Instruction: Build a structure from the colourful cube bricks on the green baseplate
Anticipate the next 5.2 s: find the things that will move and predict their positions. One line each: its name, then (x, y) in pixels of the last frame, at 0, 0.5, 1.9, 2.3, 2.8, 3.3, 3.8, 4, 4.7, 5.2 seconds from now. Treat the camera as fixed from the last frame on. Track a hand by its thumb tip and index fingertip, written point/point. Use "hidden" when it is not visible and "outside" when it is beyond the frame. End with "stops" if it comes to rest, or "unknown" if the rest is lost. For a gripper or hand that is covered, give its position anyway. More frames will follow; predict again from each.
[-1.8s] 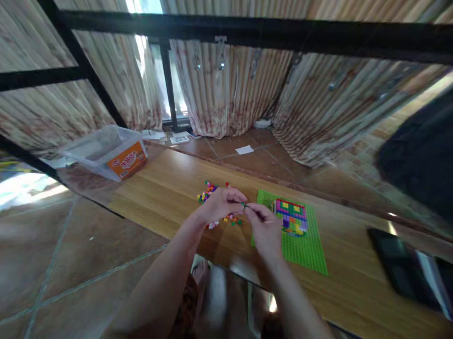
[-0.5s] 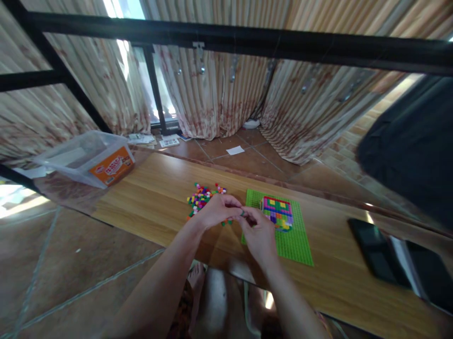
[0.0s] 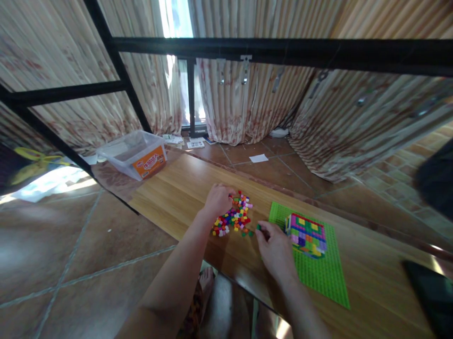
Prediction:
yellow cube brick: hidden hidden hidden hidden (244, 223) (288, 234) (338, 254) (329, 250) (301, 261) (326, 256)
left hand: (229, 198)/(236, 197) (231, 202)/(237, 204) (215, 223)/(216, 228) (216, 222)/(217, 224) (244, 225)/(241, 225) (290, 235)/(285, 236) (289, 229)/(292, 232) (288, 230)/(292, 234) stops
right hand: (259, 230)/(256, 224) (256, 231)/(252, 225) (256, 231)/(251, 229) (256, 231)/(251, 229) (255, 233)/(251, 225) (288, 239)/(283, 232) (342, 255)/(331, 252) (337, 255)/(324, 251) (302, 263)/(299, 260) (327, 261)/(320, 252)

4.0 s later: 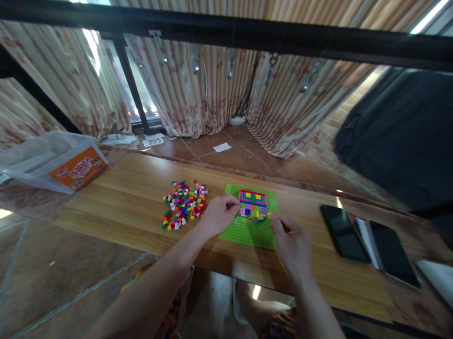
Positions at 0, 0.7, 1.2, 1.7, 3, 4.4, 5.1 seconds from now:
yellow cube brick: (269, 215) (252, 231) (267, 221) (263, 214) (263, 215) hidden hidden
left hand: (238, 208)/(241, 210) (237, 210)/(240, 211) (237, 210)/(241, 212) (239, 210)/(242, 213) (251, 220)/(246, 191) (258, 219)/(249, 191) (243, 217)/(244, 192)
right hand: (273, 217)/(267, 217) (252, 233)/(251, 230) (268, 224)/(265, 219) (264, 215)/(262, 213) (265, 216)/(265, 214) (261, 213)/(264, 214) (270, 205)/(268, 213)

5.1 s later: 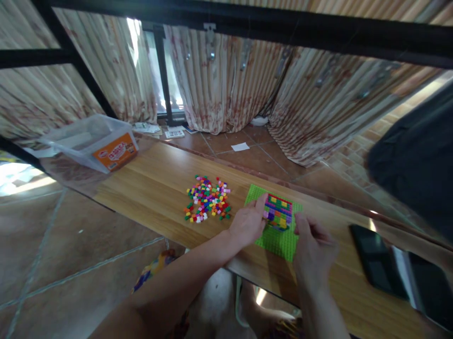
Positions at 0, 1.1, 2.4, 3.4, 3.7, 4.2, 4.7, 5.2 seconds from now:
dark green cube brick: (229, 216) (227, 216) (288, 221) (286, 214) (286, 216) hidden hidden hidden
left hand: (263, 220)/(267, 196) (195, 172)/(196, 165) (252, 206)/(256, 202) (245, 202)/(251, 199) (243, 201)/(249, 198) (216, 180)/(219, 174) (188, 171)/(191, 164) (184, 170)/(187, 164)
right hand: (298, 214)/(293, 221) (230, 212)/(229, 213) (290, 225)/(287, 223) (287, 213)/(287, 212) (287, 214)/(286, 214) (278, 212)/(272, 213) (216, 214)/(214, 210) (219, 194)/(218, 193)

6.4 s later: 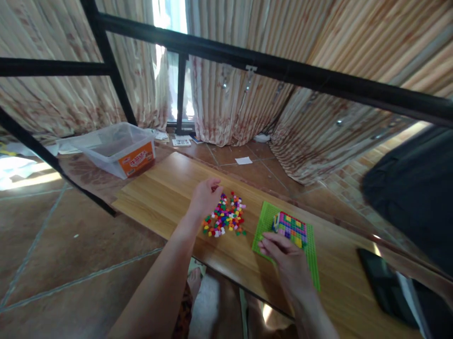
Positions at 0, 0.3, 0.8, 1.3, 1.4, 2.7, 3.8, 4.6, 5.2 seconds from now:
green baseplate with brick structure: (286, 240) (286, 240) (286, 240) (286, 240) (286, 240) (286, 240) (286, 240) (282, 274) (280, 269)
lime green cube brick: (263, 238) (305, 250) (309, 245) (306, 245) (305, 245) hidden hidden hidden hidden
left hand: (220, 188)/(222, 183) (248, 205)/(250, 202) (284, 229)/(284, 215) (286, 233)/(286, 216) (288, 236)/(289, 216) (276, 271)/(293, 245) (248, 326)/(257, 288) outside/(261, 295) (245, 327)/(260, 290)
right hand: (263, 238)/(263, 235) (308, 256)/(305, 251) (312, 245)/(307, 243) (309, 244)/(305, 247) (309, 244)/(304, 247) (327, 268)/(308, 265) outside outside (265, 236)/(271, 224)

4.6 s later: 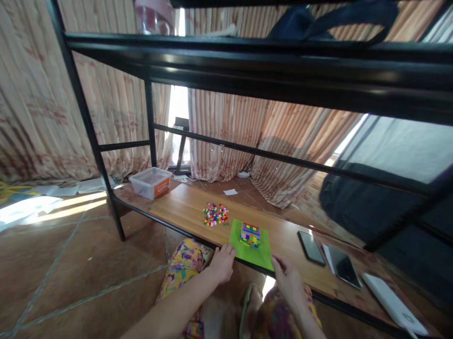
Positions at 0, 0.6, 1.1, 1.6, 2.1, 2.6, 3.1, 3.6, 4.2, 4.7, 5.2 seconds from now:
white cube brick: hidden hidden hidden hidden (217, 225) (227, 220) (245, 222) stops
left hand: (231, 274)/(238, 252) (231, 270)/(238, 253) (209, 233)/(209, 224) (211, 227)/(211, 219) (216, 229)/(220, 227) (226, 223)/(228, 224) (244, 221)/(246, 224) (245, 221)/(249, 219) (245, 220)/(251, 219) (244, 221)/(250, 216) (208, 226)/(211, 225)
right hand: (272, 258)/(269, 257) (240, 223)/(245, 220) (263, 223)/(259, 224) (268, 222)/(261, 225) (265, 219)/(258, 222) (269, 219)/(261, 223) (269, 218)/(261, 222) (268, 217)/(260, 222) (265, 218)/(257, 224) (264, 219)/(256, 224) (260, 221)/(256, 228)

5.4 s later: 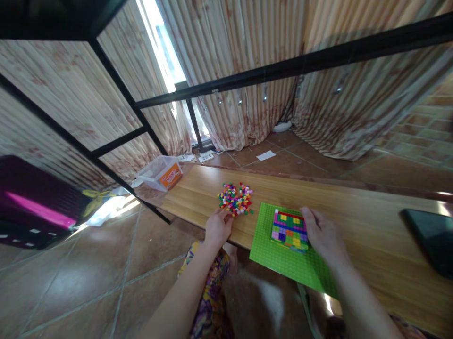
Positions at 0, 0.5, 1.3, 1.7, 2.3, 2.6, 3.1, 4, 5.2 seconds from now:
pale cube brick: hidden (234, 212) (284, 209) (287, 209) (287, 209) (286, 211) (284, 209) (284, 209) hidden
left hand: (230, 219)/(232, 217) (232, 216)/(234, 216) (278, 210)/(282, 212) (280, 212)/(284, 214) (279, 211)/(285, 213) (280, 212)/(286, 210) (264, 217)/(266, 203) (240, 212)/(241, 214) (273, 211)/(281, 204)
right hand: (304, 209)/(298, 216) (306, 209)/(298, 215) (310, 207)/(302, 217) (310, 207)/(301, 217) (308, 209)/(300, 217) (306, 209)/(299, 216) (302, 211)/(297, 214) (286, 231)/(291, 209) (285, 206)/(281, 209)

